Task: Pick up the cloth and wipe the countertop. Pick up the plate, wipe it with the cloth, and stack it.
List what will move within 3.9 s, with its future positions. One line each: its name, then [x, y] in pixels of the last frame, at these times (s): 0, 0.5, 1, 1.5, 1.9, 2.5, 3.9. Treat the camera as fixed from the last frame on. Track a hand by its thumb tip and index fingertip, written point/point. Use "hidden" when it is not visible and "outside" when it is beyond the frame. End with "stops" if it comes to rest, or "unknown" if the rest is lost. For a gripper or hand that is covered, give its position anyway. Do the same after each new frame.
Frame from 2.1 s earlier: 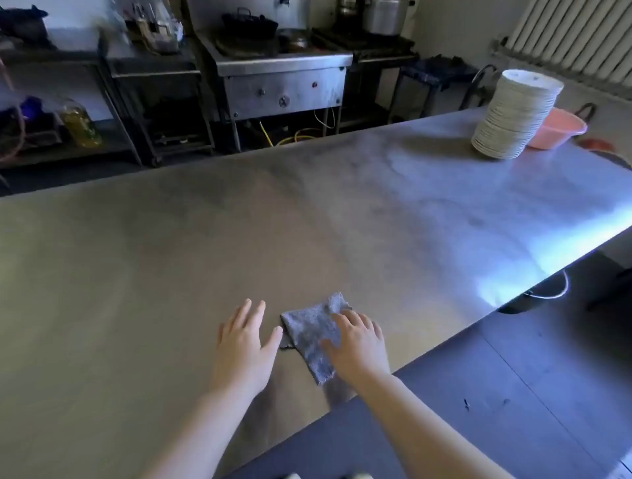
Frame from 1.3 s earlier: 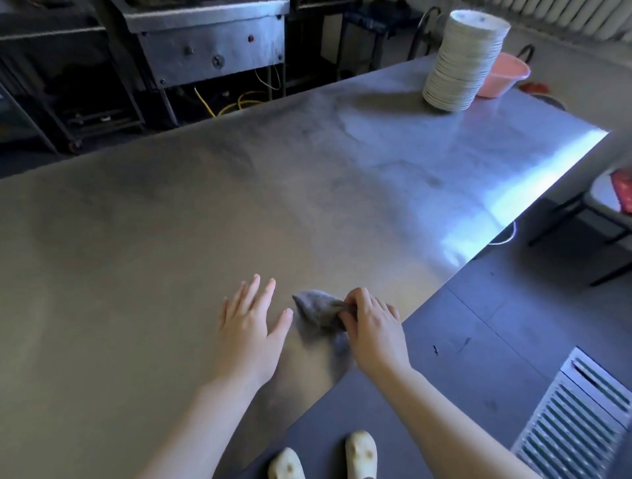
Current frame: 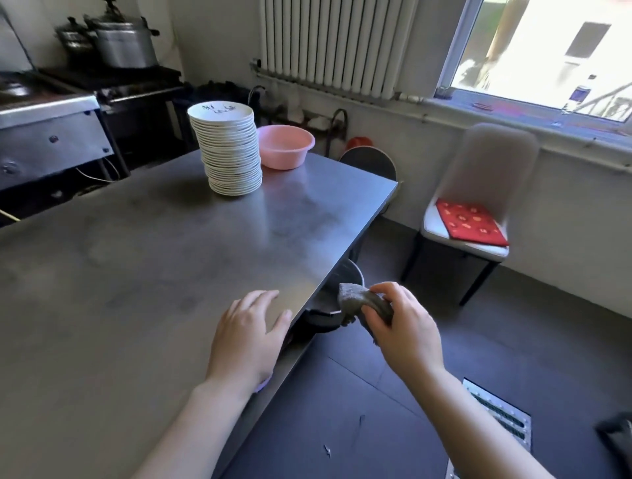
grey cloth: [362, 303] [370, 215] [376, 167] [340, 143] [304, 127] [279, 104] [275, 102]
left hand: [284, 310]/[276, 291] [323, 228]/[313, 222] [345, 187]/[332, 182] [311, 158]/[299, 154] [266, 137]/[256, 133] [226, 112]/[214, 114] [211, 116]/[197, 107]
right hand: [366, 309]/[370, 298] [374, 218]/[377, 211] [376, 171]/[376, 165] [340, 147]/[341, 141] [305, 132]/[307, 124] [280, 108]/[281, 100] [277, 105]/[277, 99]

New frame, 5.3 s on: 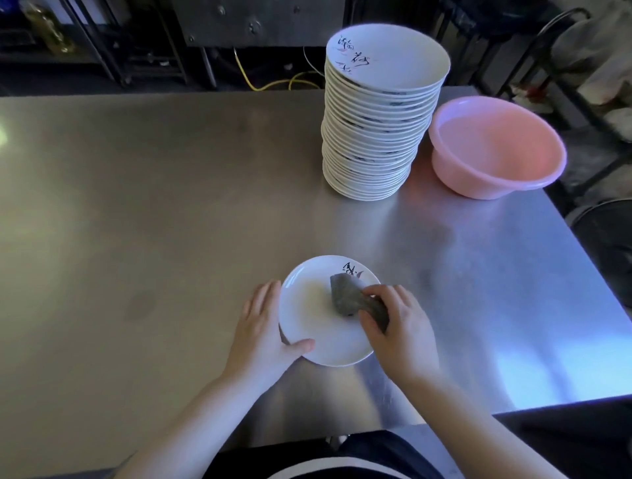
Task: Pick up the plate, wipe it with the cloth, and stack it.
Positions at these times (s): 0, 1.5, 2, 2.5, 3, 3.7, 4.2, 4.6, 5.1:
grey cloth: [355, 298] [359, 281] [354, 273] [351, 278] [358, 286] [362, 282] [359, 293] [363, 291] [360, 285]
white plate with calligraphy: [331, 310] [334, 305] [335, 299] [334, 303] [331, 296] [335, 296] [328, 294] [332, 290] [331, 288]
left hand: [313, 341]/[277, 277] [333, 345]/[313, 283] [325, 346]/[326, 275] [321, 350]/[327, 280] [324, 353]/[322, 283] [336, 348]/[331, 282] [342, 341]/[323, 290] [327, 330]/[317, 274] [334, 339]/[329, 280]
right hand: [365, 314]/[364, 299] [367, 297]/[368, 297] [354, 289]/[358, 279] [357, 280]/[353, 274] [368, 295]/[364, 289] [371, 291]/[365, 286] [371, 302]/[364, 298] [374, 301]/[367, 294] [369, 291]/[362, 286]

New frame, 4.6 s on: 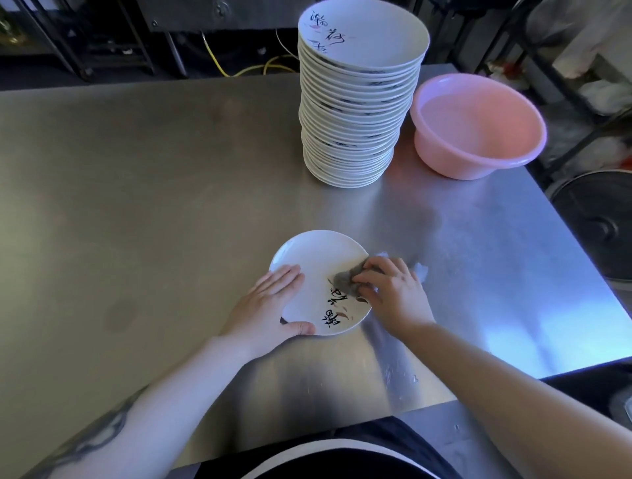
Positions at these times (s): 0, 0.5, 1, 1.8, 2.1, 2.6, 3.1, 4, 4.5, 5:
grey cloth: [353, 281] [349, 275] [350, 305] [375, 241] [399, 264] [381, 217] [337, 215] [366, 202] [382, 242] [337, 244]
white plate with calligraphy: [321, 282] [319, 281] [320, 283] [323, 256] [326, 268] [316, 265] [312, 272] [316, 258] [311, 222] [316, 189]
left hand: [318, 325]/[304, 267] [326, 333]/[317, 273] [326, 333]/[313, 275] [284, 258]/[290, 247] [273, 264]/[278, 262] [267, 248]/[273, 248] [283, 244]/[293, 241] [267, 236]/[277, 232] [257, 220]/[258, 225] [263, 194]/[247, 166]
right hand: [364, 291]/[357, 284] [359, 281]/[351, 276] [346, 327]/[350, 311] [361, 247]/[357, 239] [371, 236]/[367, 233] [382, 218]/[375, 200] [336, 216]/[327, 203] [361, 198]/[358, 187] [378, 236]/[380, 226] [330, 252]/[333, 243]

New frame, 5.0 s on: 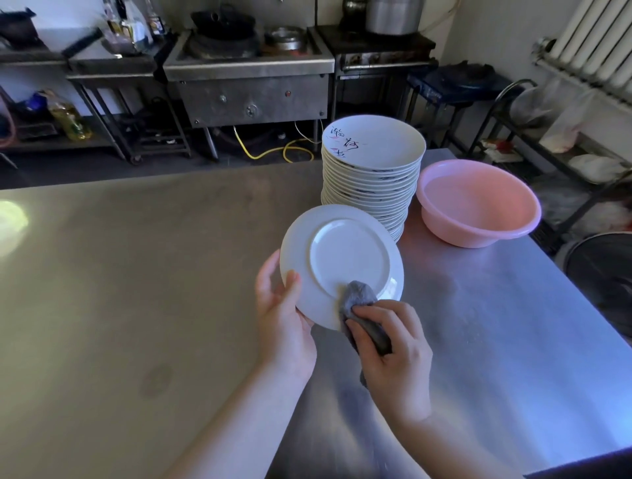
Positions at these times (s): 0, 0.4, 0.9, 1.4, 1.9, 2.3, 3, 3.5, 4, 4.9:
grey cloth: [361, 314] [327, 293] [368, 296] [376, 232] [338, 243] [399, 266] [374, 300] [325, 274] [333, 264] [341, 299]
white plate with calligraphy: [342, 267] [344, 263] [335, 245] [345, 288] [347, 302] [336, 276] [329, 281] [356, 282] [355, 277] [338, 272]
left hand: [299, 272]/[285, 248] [302, 273]/[288, 249] [284, 254]/[270, 228] [298, 275]/[295, 247] [309, 278]/[309, 249] [283, 270]/[277, 244] [279, 275]/[269, 252] [305, 278]/[301, 250] [305, 271]/[302, 243] [288, 267]/[283, 240]
right hand: [355, 321]/[358, 313] [332, 306]/[328, 296] [370, 298]/[369, 293] [374, 238]/[369, 228] [338, 246]/[333, 238] [396, 259]/[395, 250] [365, 285]/[374, 277] [333, 289]/[321, 278] [341, 279]/[337, 267] [355, 305]/[346, 297]

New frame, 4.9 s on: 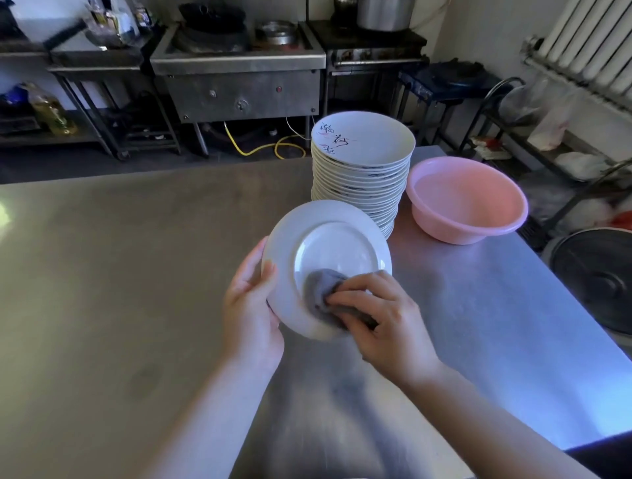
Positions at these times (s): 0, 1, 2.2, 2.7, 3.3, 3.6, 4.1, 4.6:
grey cloth: [330, 296] [348, 274] [351, 309] [342, 332] [299, 316] [297, 317] [344, 302] [405, 258]
white plate with calligraphy: [327, 270] [312, 309] [309, 302] [288, 302] [212, 296] [221, 294] [235, 300] [235, 300]
left hand: [276, 265]/[271, 238] [295, 284]/[310, 263] [300, 298]/[273, 289] [279, 333]/[247, 303] [215, 336]/[181, 309] [220, 334]/[193, 303] [273, 300]/[241, 266] [349, 146]/[326, 153]
right hand: [343, 302]/[334, 295] [342, 273]/[333, 248] [361, 299]/[356, 298] [345, 315]/[336, 316] [299, 305]/[292, 299] [294, 304]/[300, 293] [341, 284]/[348, 278] [401, 242]/[415, 233]

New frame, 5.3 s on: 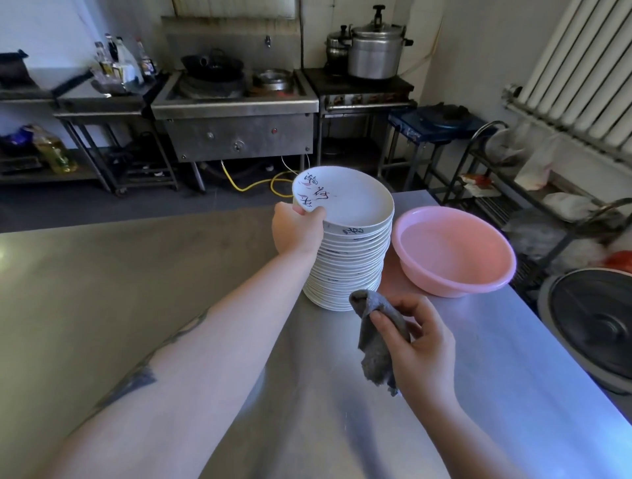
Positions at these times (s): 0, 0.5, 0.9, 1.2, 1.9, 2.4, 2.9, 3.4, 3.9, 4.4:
grey cloth: [376, 334] [391, 337] [429, 396] [404, 434] [344, 419] [314, 413] [350, 418] [332, 380] [335, 378] [339, 389]
white plate with calligraphy: [343, 197] [340, 199] [316, 334] [325, 423] [327, 443] [336, 438] [331, 435] [333, 430] [333, 428] [325, 432]
left hand: [319, 214]/[305, 216] [307, 211]/[290, 194] [264, 346]/[252, 322] [275, 440]/[267, 410] outside/[280, 414] outside/[286, 398] outside/[292, 393] outside/[320, 403] outside/[329, 398] outside/[320, 401]
right hand: [374, 315]/[384, 310] [389, 317]/[400, 312] [430, 373]/[439, 370] [402, 410]/[410, 407] [337, 426]/[339, 411] [319, 428]/[312, 424] [362, 423]/[347, 414] [341, 409]/[335, 399] [339, 397]/[335, 389] [347, 396]/[342, 393]

